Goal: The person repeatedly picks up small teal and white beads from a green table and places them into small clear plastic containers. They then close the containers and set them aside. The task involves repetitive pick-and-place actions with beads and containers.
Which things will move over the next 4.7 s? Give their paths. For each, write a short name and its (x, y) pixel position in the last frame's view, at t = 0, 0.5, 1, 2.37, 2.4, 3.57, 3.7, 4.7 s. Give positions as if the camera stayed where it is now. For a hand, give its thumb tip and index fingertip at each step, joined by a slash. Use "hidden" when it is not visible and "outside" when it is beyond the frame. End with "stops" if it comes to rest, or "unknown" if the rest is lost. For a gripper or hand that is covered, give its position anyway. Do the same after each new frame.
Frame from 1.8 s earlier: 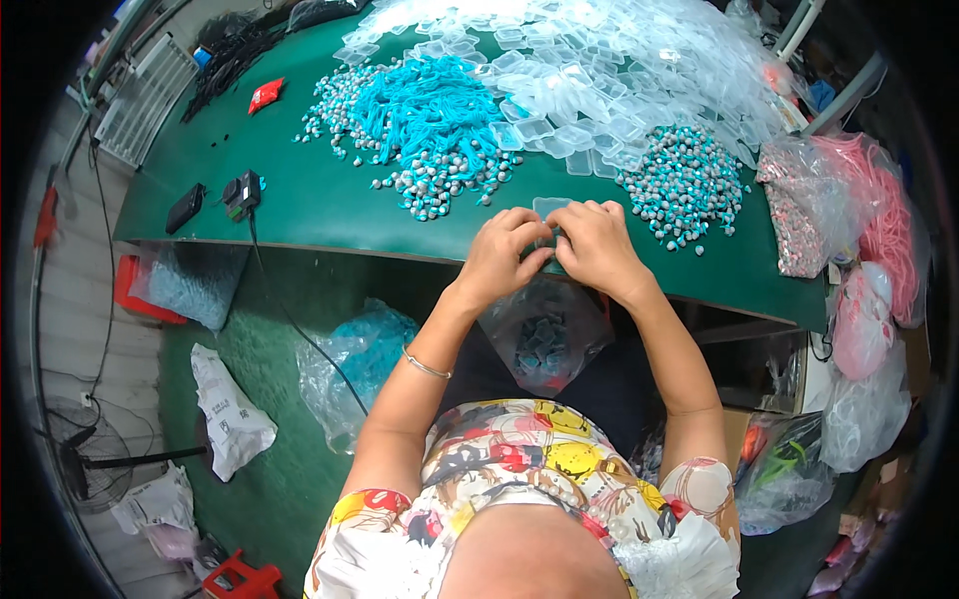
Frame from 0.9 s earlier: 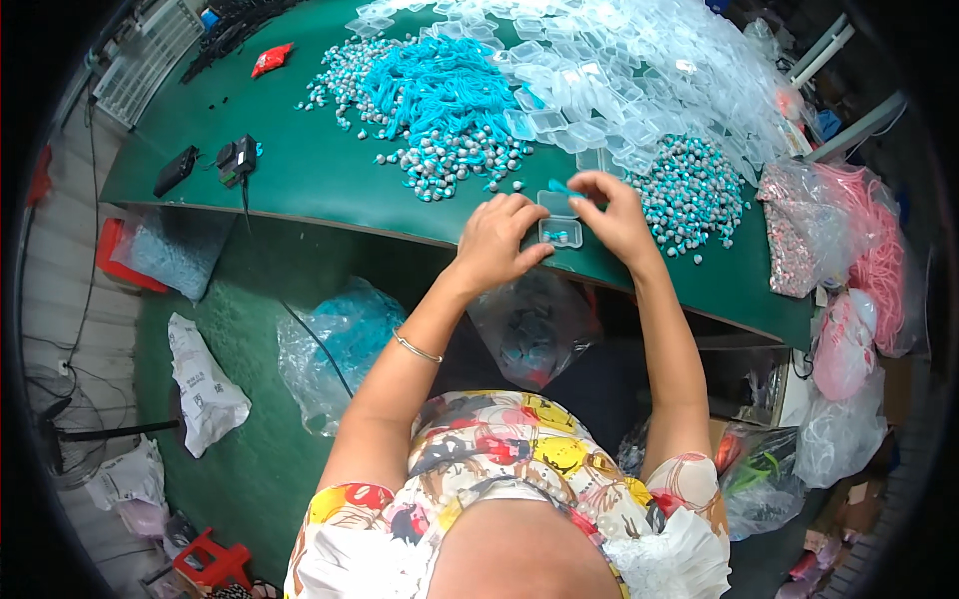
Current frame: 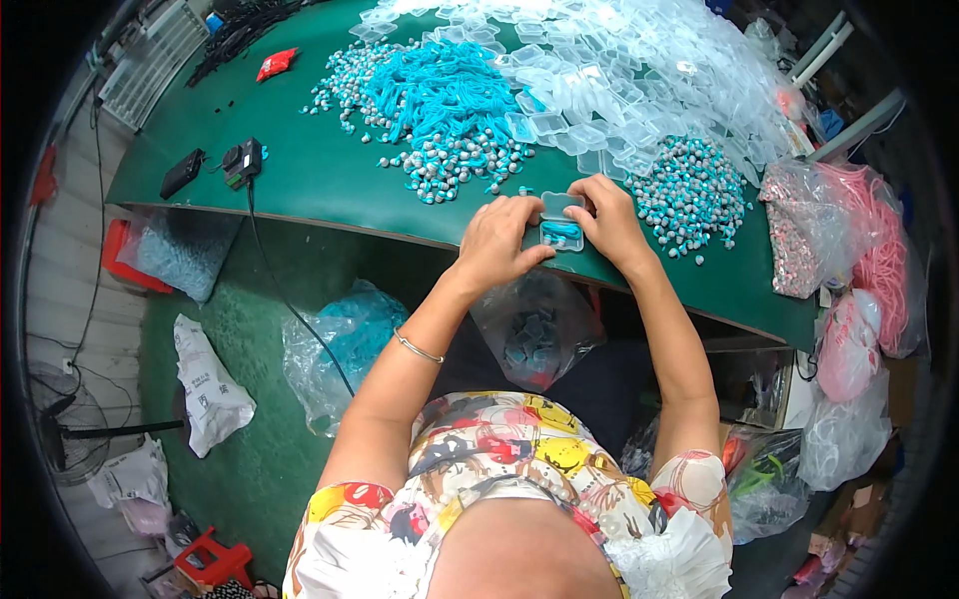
left hand: (549, 250)/(542, 216) (548, 254)/(544, 225) (547, 239)/(542, 225) (522, 199)/(522, 191) (521, 199)/(523, 190) (547, 242)/(551, 221) (551, 247)/(554, 218) (557, 259)/(553, 222)
right hand: (569, 209)/(572, 193) (581, 227)/(584, 220) (561, 246)/(563, 226) (622, 201)/(628, 194) (627, 192)/(634, 186) (576, 244)/(572, 240) (575, 206)/(567, 200) (586, 240)/(589, 234)

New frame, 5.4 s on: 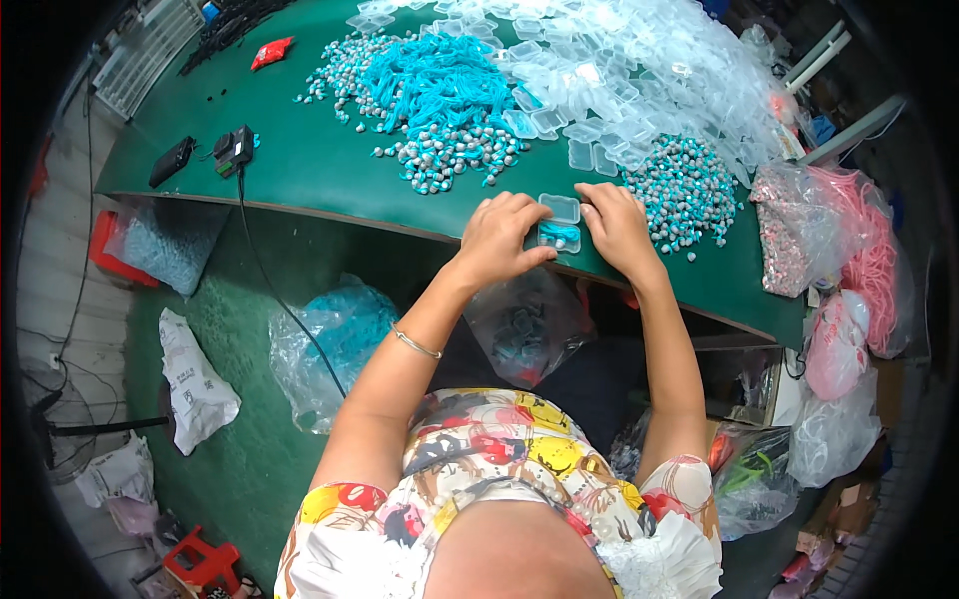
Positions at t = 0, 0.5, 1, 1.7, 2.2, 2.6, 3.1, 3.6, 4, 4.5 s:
clear hinged plastic case: (592, 157) (592, 157) (592, 157) (574, 169) (579, 203) (558, 220) (558, 220) (558, 220) (561, 220) (547, 221)
left hand: (550, 254)/(547, 219) (553, 248)/(553, 213) (542, 232)/(535, 225) (538, 247)/(536, 238) (504, 200)/(508, 194) (507, 200)/(512, 190) (509, 205)/(513, 198) (555, 236)/(559, 228) (563, 252)/(558, 219) (544, 251)/(541, 218)
right hand: (581, 210)/(577, 195) (572, 244)/(575, 222) (554, 239)/(553, 233) (571, 186)/(576, 161) (593, 186)/(596, 170) (627, 197)/(628, 196) (625, 209)/(632, 201) (571, 239)/(575, 232) (576, 206)/(576, 204) (511, 134)/(507, 122)

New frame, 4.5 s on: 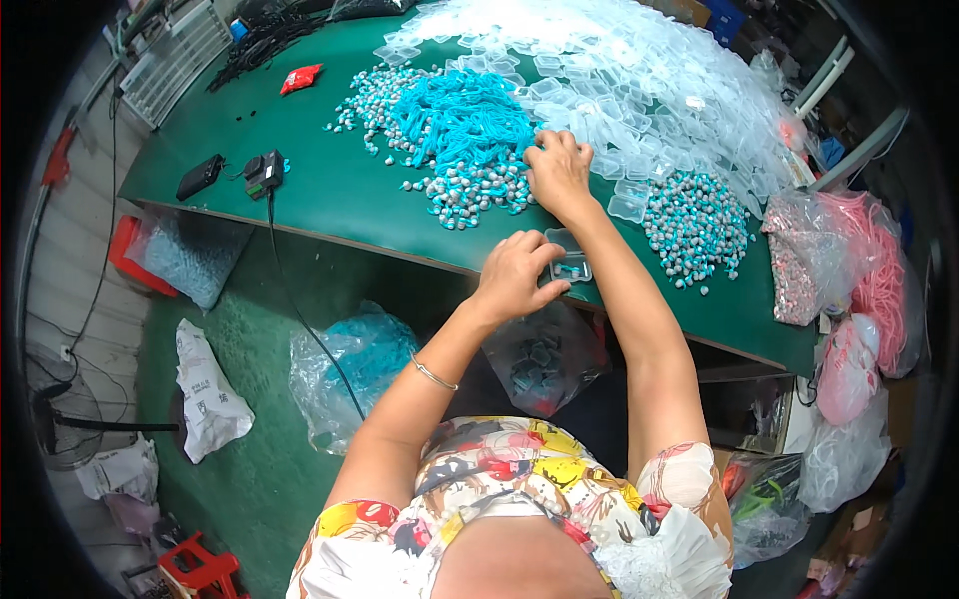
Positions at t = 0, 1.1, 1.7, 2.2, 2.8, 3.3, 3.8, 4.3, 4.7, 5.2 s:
clear hinged plastic case: (566, 256) (565, 252) (572, 253) (573, 259) (575, 265) (574, 266) (574, 275) (589, 348) hidden hidden
clear hinged plastic case: (629, 199) (629, 199) (629, 199) (629, 199) (629, 199) (629, 199) (629, 199) (632, 199) (584, 253) (579, 259)
bundled teal cord: (532, 145) (565, 252) (573, 264) (572, 265) (574, 264) (574, 266) hidden hidden hidden hidden
left hand: (563, 285)/(561, 254) (562, 284)/(555, 251) (565, 283)/(558, 255) (567, 281)/(561, 235) (566, 282)/(565, 245) (564, 272)/(562, 253) (564, 283)/(561, 272) (582, 357)/(575, 343) (576, 367)/(575, 355) (539, 198)/(538, 198)
right hand: (533, 170)/(529, 158) (579, 262)/(581, 252) (594, 249)/(586, 237) (593, 252)/(593, 239) (604, 280)/(597, 264) (579, 276)/(580, 254) (579, 283)/(580, 269) (633, 220)/(637, 210) (587, 282)/(591, 276) (631, 214)/(632, 209)

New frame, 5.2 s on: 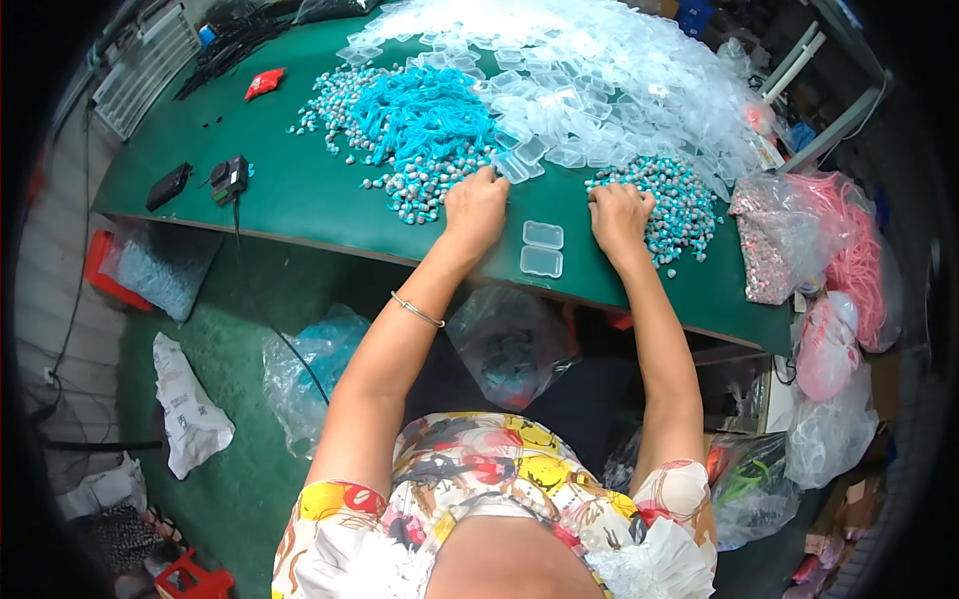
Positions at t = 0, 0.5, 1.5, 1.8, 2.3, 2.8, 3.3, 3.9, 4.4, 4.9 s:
clear hinged plastic case: (541, 249) (541, 249) (543, 263) (517, 254) stops
bundled teal cord: hidden hidden hidden (458, 162) (528, 213) (506, 253) (513, 255) (515, 257) (512, 266) (510, 265)
left hand: (500, 191)/(498, 191) (501, 215)/(494, 212) (534, 278)/(529, 247) (509, 278)/(501, 245) stops
right hand: (593, 203)/(595, 198) (579, 238)/(581, 236) (504, 205)/(502, 195) (457, 188)/(459, 172) (541, 212)/(536, 206) (530, 251)/(523, 243) (528, 231)/(522, 220) (522, 232)/(524, 213) (517, 253)/(512, 245) (510, 249)/(511, 245)

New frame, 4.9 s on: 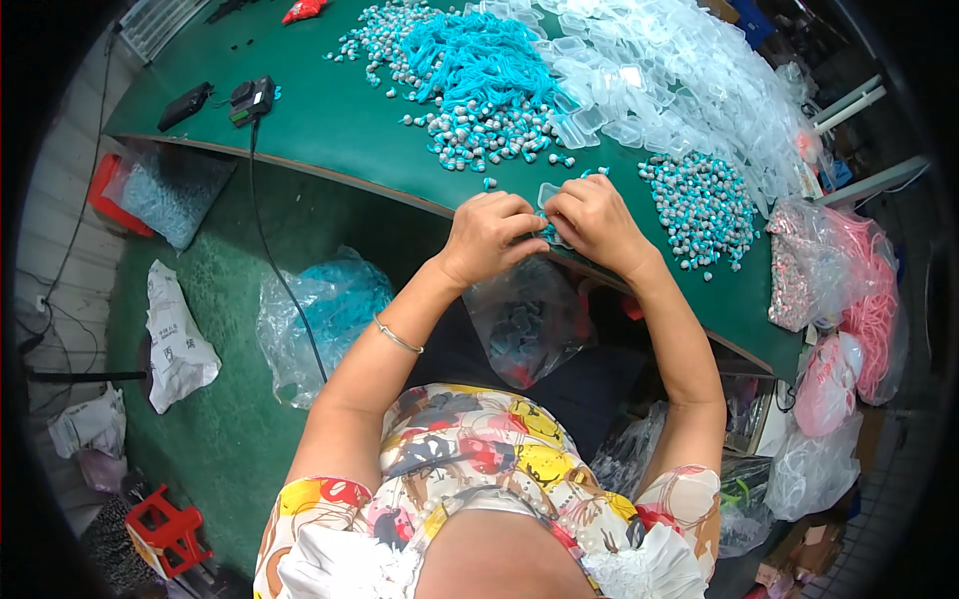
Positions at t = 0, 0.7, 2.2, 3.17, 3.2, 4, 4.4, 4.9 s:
clear hinged plastic case: (553, 219) (559, 219) (570, 324) hidden hidden hidden hidden hidden
clear hinged plastic case: hidden hidden (578, 126) (596, 224) (596, 224) (596, 224) (591, 224) (580, 223)
left hand: (544, 247)/(542, 224) (545, 246)/(546, 215) (570, 317)/(563, 301) (554, 183)/(557, 179) (556, 184)/(560, 180) (574, 227)/(574, 218) (575, 246)/(581, 214) (566, 247)/(572, 215)
right hand: (553, 217)/(555, 213) (578, 198)/(582, 190) (569, 141)/(574, 136) (636, 177)/(641, 169) (636, 178)/(641, 169) (602, 237)/(593, 230) (617, 237)/(604, 221) (571, 123)/(568, 125)

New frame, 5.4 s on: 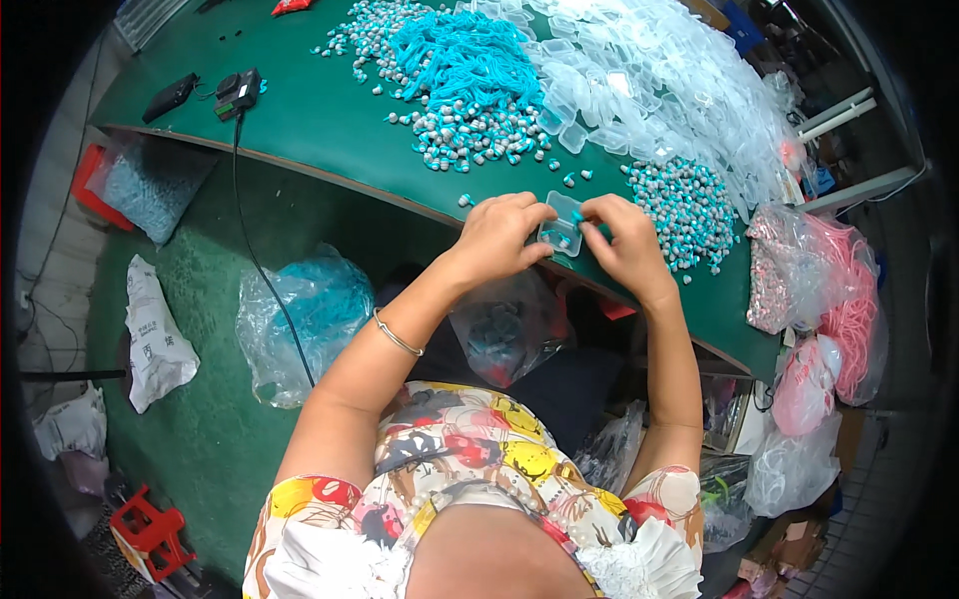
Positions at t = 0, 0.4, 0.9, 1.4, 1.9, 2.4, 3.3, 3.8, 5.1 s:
clear hinged plastic case: (562, 223) (555, 223) (561, 224) (564, 225) (564, 226) (568, 235) (552, 269) (539, 309) hidden
clear hinged plastic case: hidden hidden hidden hidden hidden hidden hidden (574, 134) (569, 233)
bundled teal cord: (574, 219) (555, 222) (561, 229) (557, 232) (561, 232) (563, 238) hidden hidden hidden
left hand: (546, 251)/(551, 220) (546, 251)/(548, 219) (546, 250)/(551, 215) (547, 251)/(551, 218) (547, 250)/(551, 213) (547, 250)/(545, 230) (537, 273)/(539, 252) (540, 306)/(532, 291) (548, 228)/(549, 219)
right hand: (586, 225)/(585, 214) (566, 231)/(570, 222) (581, 235)/(580, 222) (576, 241)/(577, 231) (582, 216)/(586, 196) (581, 229)/(588, 217) (556, 273)/(562, 257) (568, 147)/(574, 145) (614, 206)/(616, 201)

